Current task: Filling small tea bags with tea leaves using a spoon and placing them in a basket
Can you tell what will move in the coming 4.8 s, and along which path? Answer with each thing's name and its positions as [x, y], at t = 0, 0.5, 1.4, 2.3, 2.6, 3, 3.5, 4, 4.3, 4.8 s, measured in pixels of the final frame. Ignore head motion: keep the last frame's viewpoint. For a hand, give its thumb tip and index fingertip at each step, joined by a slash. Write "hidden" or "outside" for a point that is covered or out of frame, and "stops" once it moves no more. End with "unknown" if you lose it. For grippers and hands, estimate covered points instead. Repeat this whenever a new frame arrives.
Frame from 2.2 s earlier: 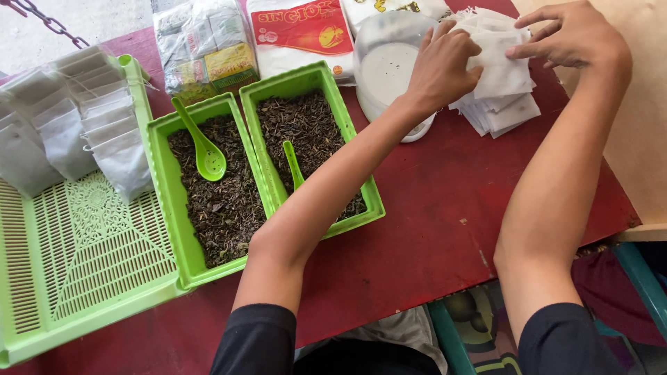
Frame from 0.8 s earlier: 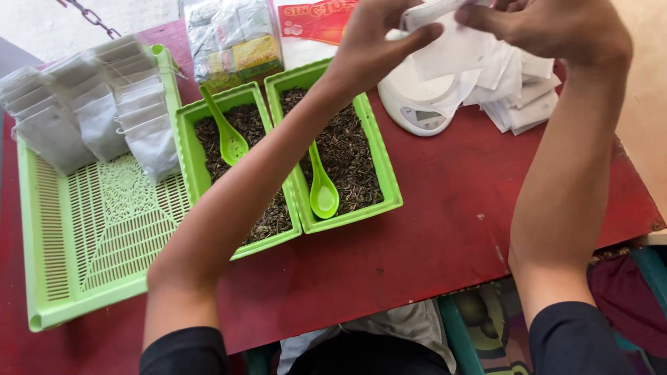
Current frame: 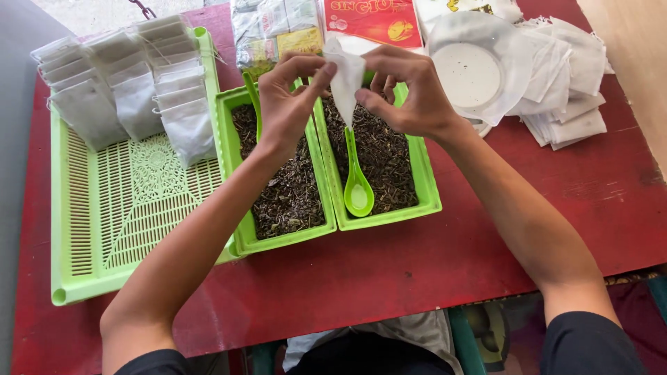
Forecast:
white drawstring tea bag: [345, 78] [340, 85] [337, 88] [333, 78] [335, 71] [333, 61] [341, 71] [332, 74] [330, 69] [322, 61]
green plastic spoon: [355, 179] [355, 179] [355, 179] [355, 179] [355, 179] [355, 179] [355, 179] [355, 178] [354, 178] [370, 154]
left hand: [336, 72]/[332, 68] [334, 77]/[329, 74] [330, 79]/[322, 77] [322, 76]/[313, 74] [323, 76]/[316, 71] [319, 73]/[317, 65] [324, 77]/[325, 70] [318, 74]/[318, 65] [319, 75]/[316, 63] [308, 68]/[305, 60]
right hand: [358, 90]/[348, 62] [349, 91]/[345, 81] [349, 88]/[348, 85] [341, 111]/[358, 95] [344, 104]/[351, 96] [357, 94]/[364, 94] [359, 89]/[360, 76] [347, 174]/[383, 165] [342, 178]/[379, 173] [361, 150]/[373, 150]

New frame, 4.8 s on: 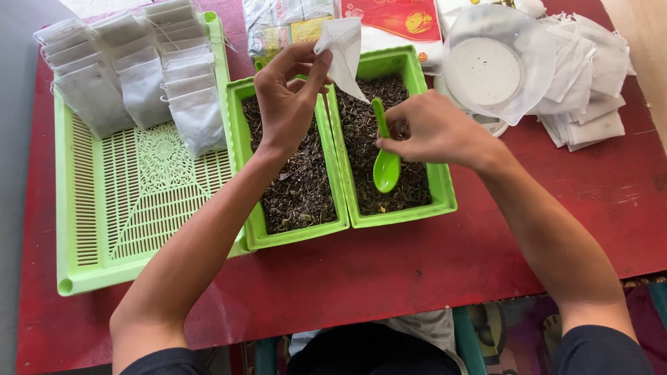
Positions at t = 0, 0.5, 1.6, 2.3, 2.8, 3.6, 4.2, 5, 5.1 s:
white drawstring tea bag: [343, 54] [346, 62] [343, 65] [350, 69] [349, 83] [354, 87] stops
green plastic spoon: [386, 151] [406, 111] [401, 104] [411, 72] [420, 82] [413, 101] [421, 98] [409, 83] [411, 81]
left hand: [328, 61]/[325, 52] [331, 65]/[330, 55] [327, 62]/[327, 54] [339, 67]/[336, 63] [337, 68]/[332, 72] [343, 73]/[336, 77] [345, 73]/[339, 77] stops
right hand: [377, 147]/[389, 148] [409, 115]/[399, 101] [397, 108]/[401, 98] [427, 78]/[411, 67] [429, 84]/[427, 69] [413, 115]/[421, 97] [426, 111]/[430, 91] [409, 83]/[415, 63] [411, 78]/[418, 67]

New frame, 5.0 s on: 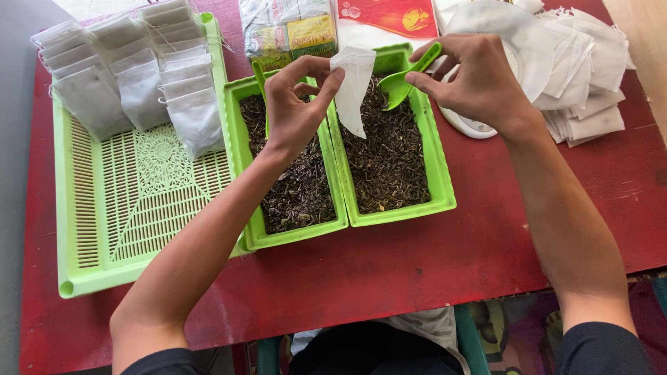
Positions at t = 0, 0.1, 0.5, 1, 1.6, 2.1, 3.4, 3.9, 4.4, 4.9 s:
white drawstring tea bag: [353, 86] [354, 86] [353, 87] [359, 93] [367, 108] [362, 106] [321, 77] [334, 72] stops
green plastic spoon: [406, 80] [408, 78] [425, 64] [449, 39] [438, 44] [395, 83] [417, 69] [405, 61] [394, 81] [379, 91]
left hand: [342, 73]/[339, 73] [342, 74]/[339, 73] [341, 73]/[341, 72] [352, 81]/[346, 79] [363, 94]/[361, 88] [367, 98]/[364, 87] [304, 60]/[307, 61] [319, 56]/[315, 60] [321, 60]/[318, 60] [317, 55]/[313, 58]
right hand: [407, 80]/[412, 59] [408, 75]/[415, 64] [426, 56]/[435, 50] [455, 22]/[463, 21] [441, 35]/[451, 32] [395, 91]/[401, 79] [422, 53]/[421, 46] [406, 56]/[409, 46] [397, 78]/[396, 68] [386, 107]/[371, 95]

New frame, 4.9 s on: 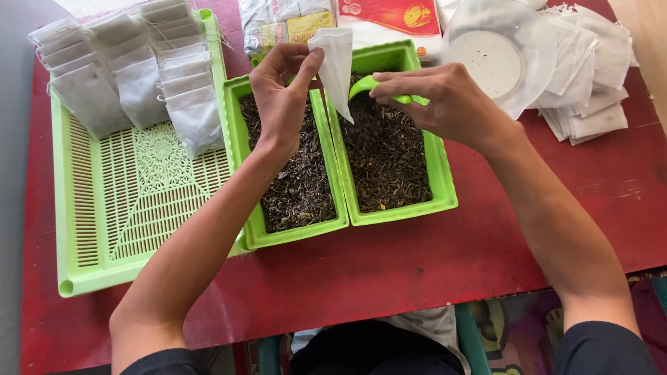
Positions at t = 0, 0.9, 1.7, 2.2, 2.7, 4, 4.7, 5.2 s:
green plastic spoon: [381, 90] [413, 188] [394, 149] [390, 105] [414, 94] [418, 118] [405, 107] [397, 126]
right hand: [389, 106]/[373, 94] [427, 190]/[402, 193] [406, 149]/[387, 149] [402, 105]/[388, 96] [421, 77]/[419, 70] [416, 108]/[419, 107] [409, 97]/[409, 94] [398, 117]/[393, 113]

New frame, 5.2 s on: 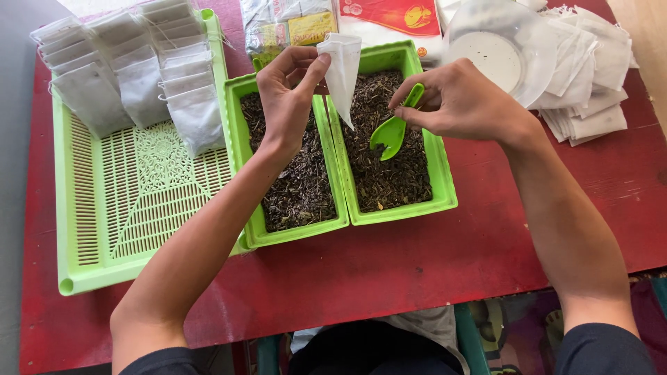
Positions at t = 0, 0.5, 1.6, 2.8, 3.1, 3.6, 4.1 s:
white drawstring tea bag: [343, 75] [343, 76] [343, 76] [350, 76] [361, 74] [370, 98] [376, 118]
green plastic spoon: [396, 125] [392, 125] [394, 120] [392, 131] [406, 115] [451, 44] [430, 62]
left hand: [327, 59]/[326, 60] [327, 59]/[326, 60] [328, 60]/[326, 61] [335, 64]/[335, 60] [347, 71]/[345, 62] [366, 91]/[358, 85] [378, 100]/[369, 96]
right hand: [397, 116]/[392, 112] [396, 117]/[389, 116] [399, 114]/[392, 108] [395, 118]/[388, 113] [410, 100]/[406, 92] [472, 18]/[473, 23] [437, 46]/[441, 45]

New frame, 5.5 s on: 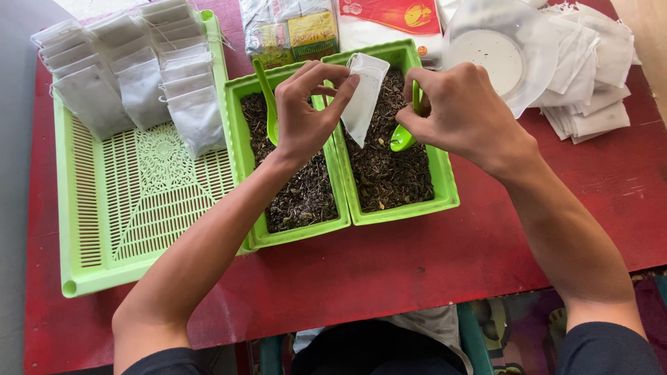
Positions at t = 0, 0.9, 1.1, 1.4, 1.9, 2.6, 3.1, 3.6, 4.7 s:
white drawstring tea bag: [363, 96] [364, 95] [362, 92] [364, 86] [369, 99] [371, 105] [343, 81] [338, 93] [371, 39]
green plastic spoon: [407, 125] [391, 131] [393, 127] [422, 90] [453, 42] [415, 57] [416, 90] [402, 131] [402, 131]
left hand: [355, 80]/[353, 79] [356, 80]/[353, 77] [354, 80]/[353, 74] [353, 79]/[353, 71] [363, 86]/[357, 84] [364, 87]/[361, 84] [328, 66]/[332, 59] [327, 72]/[330, 66] [370, 96]/[376, 86]
right hand: [402, 112]/[409, 105] [393, 121]/[387, 119] [393, 113]/[391, 106] [424, 72]/[424, 63] [471, 10]/[476, 17] [424, 52]/[425, 49] [415, 71]/[422, 32] [384, 100]/[380, 78] [387, 72]/[388, 59]

